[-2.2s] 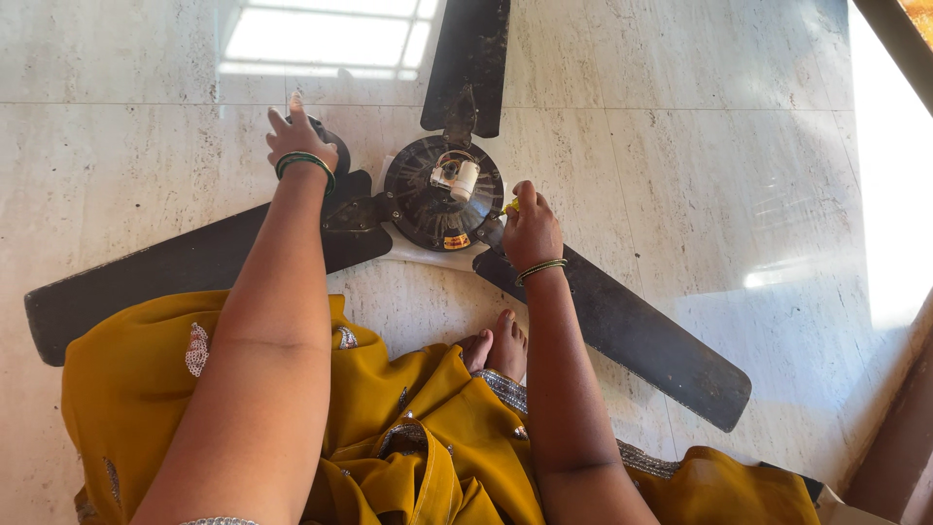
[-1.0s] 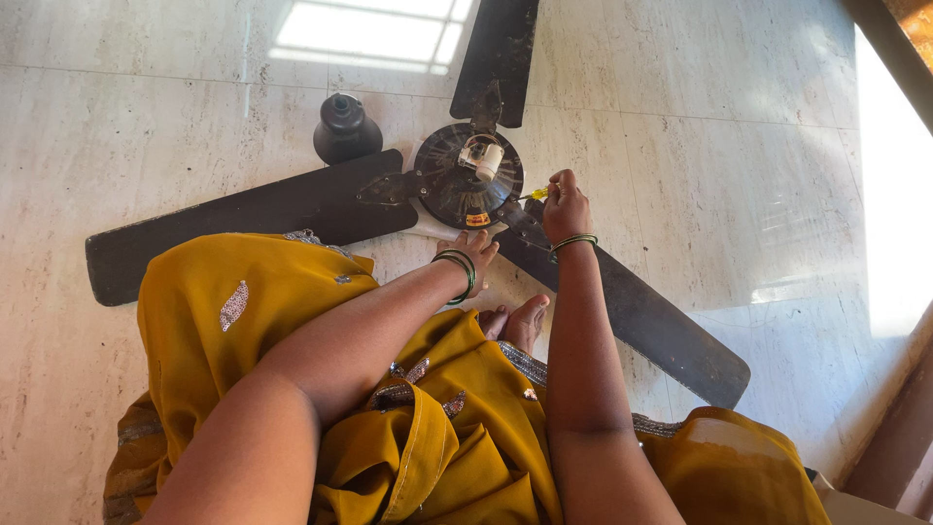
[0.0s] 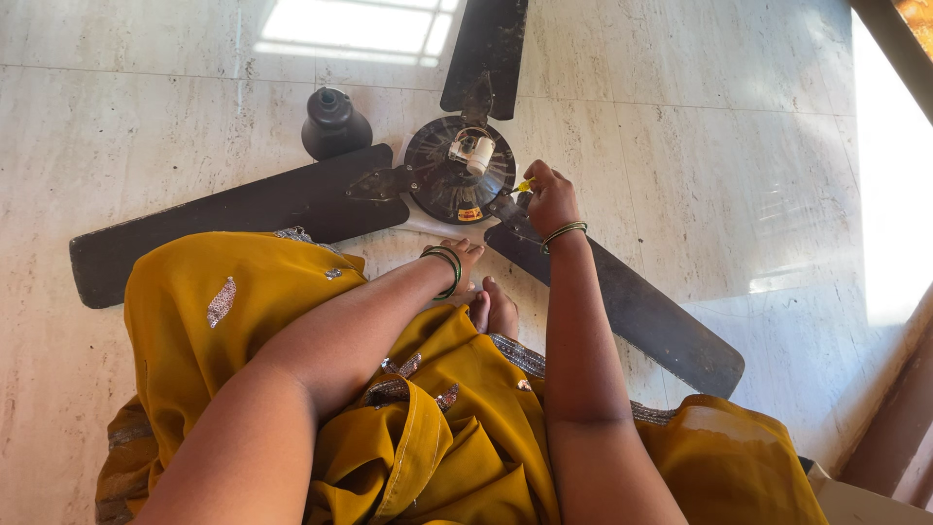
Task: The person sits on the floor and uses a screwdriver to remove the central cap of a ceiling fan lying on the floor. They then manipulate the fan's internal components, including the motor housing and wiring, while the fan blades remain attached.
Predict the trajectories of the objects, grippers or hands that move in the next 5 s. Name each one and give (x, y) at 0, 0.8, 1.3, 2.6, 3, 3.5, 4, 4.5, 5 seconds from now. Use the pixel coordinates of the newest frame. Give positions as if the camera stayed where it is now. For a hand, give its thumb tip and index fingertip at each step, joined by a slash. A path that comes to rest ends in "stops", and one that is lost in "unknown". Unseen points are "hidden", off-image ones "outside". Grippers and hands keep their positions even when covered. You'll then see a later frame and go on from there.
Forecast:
right hand: (540, 187)/(529, 177) (519, 176)/(529, 163) (533, 182)/(527, 176) (524, 168)/(540, 171) (523, 174)/(528, 165) (522, 172)/(536, 170) (522, 188)/(524, 173) (518, 172)/(525, 170) (516, 184)/(517, 169)

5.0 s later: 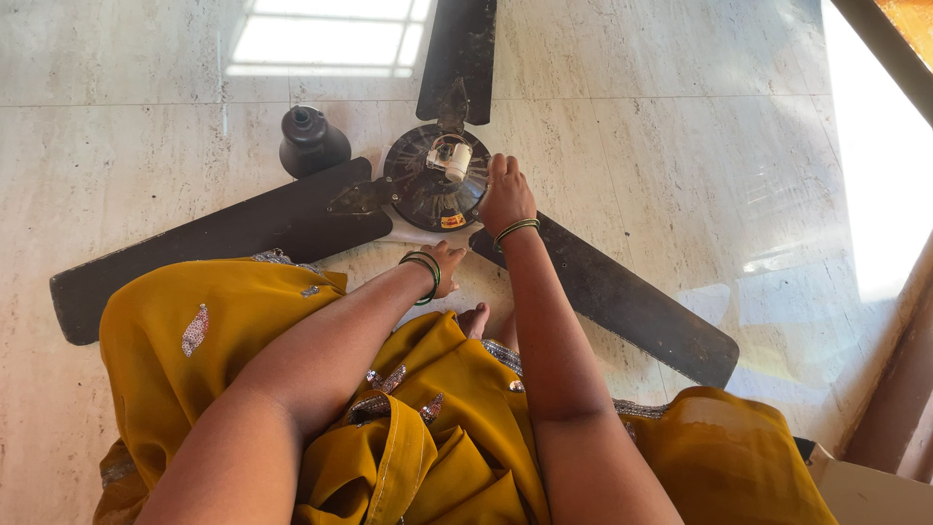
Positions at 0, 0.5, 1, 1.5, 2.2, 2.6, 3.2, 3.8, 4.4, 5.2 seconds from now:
right hand: (494, 187)/(493, 173) (483, 176)/(502, 170) (498, 179)/(505, 165) (498, 186)/(498, 173) (495, 177)/(500, 176) (497, 187)/(498, 179) (510, 178)/(515, 166) (506, 171)/(521, 177) (510, 180)/(508, 164) (505, 174)/(512, 174)

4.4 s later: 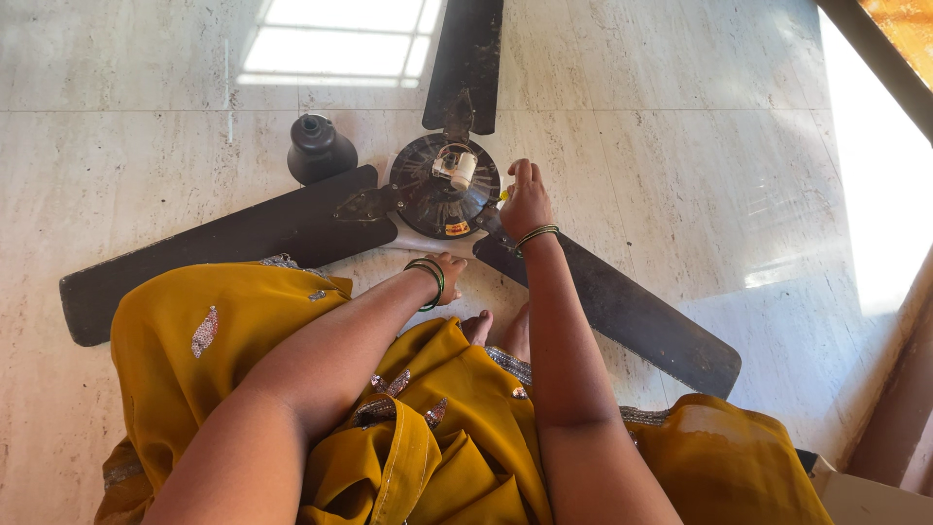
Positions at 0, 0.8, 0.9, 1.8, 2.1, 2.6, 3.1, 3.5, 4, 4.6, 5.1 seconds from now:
right hand: (514, 188)/(512, 172) (509, 182)/(516, 182) (505, 185)/(510, 182) (506, 178)/(522, 180) (503, 185)/(511, 179) (509, 190)/(509, 183) (498, 195)/(502, 192) (510, 183)/(516, 181) (509, 197)/(507, 181) (510, 181)/(519, 182) (499, 200)/(507, 184)

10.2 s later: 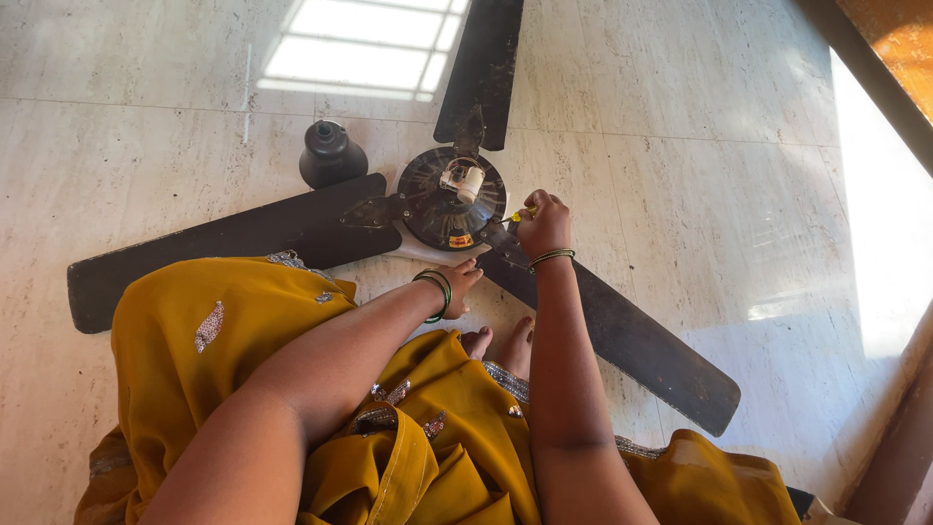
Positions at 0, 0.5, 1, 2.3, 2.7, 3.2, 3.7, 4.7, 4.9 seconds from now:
yellow-handled screwdriver: (520, 216) (520, 211) (521, 213) (512, 217) (510, 216) (510, 218) (512, 217) (552, 233) (526, 220)
right hand: (523, 212)/(529, 206) (521, 207)/(531, 207) (522, 209)/(533, 209) (517, 208)/(528, 195) (521, 213)/(517, 213) (518, 216)/(512, 210) (519, 209)/(519, 207) (567, 203)/(568, 193) (517, 215)/(524, 213)

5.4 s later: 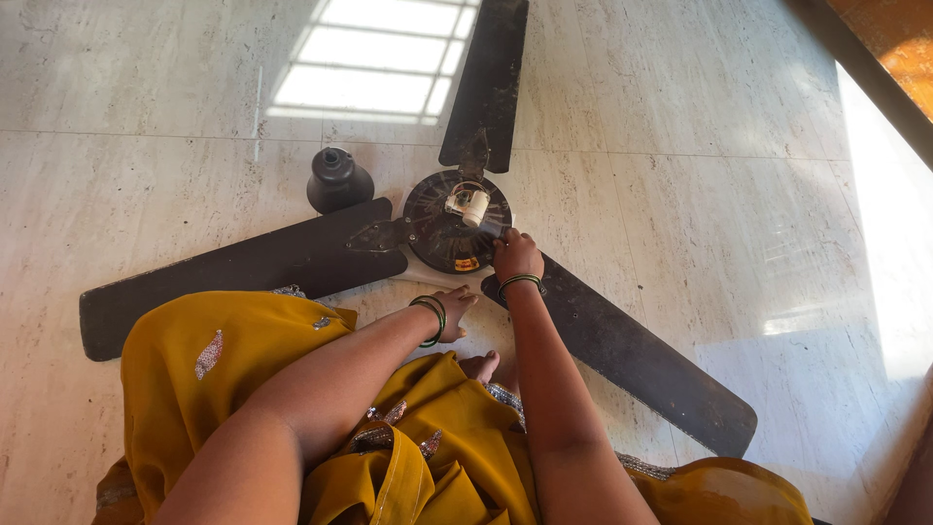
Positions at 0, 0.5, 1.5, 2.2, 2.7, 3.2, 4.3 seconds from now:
yellow-handled screwdriver: (539, 284) (545, 290) (542, 289) (540, 292) (541, 291) (544, 288) (535, 265)
right hand: (496, 242)/(505, 243) (504, 252)/(501, 243) (504, 252)/(496, 241) (504, 250)/(500, 239) (503, 253)/(496, 238) (503, 253)/(499, 242) (541, 237)/(537, 214)

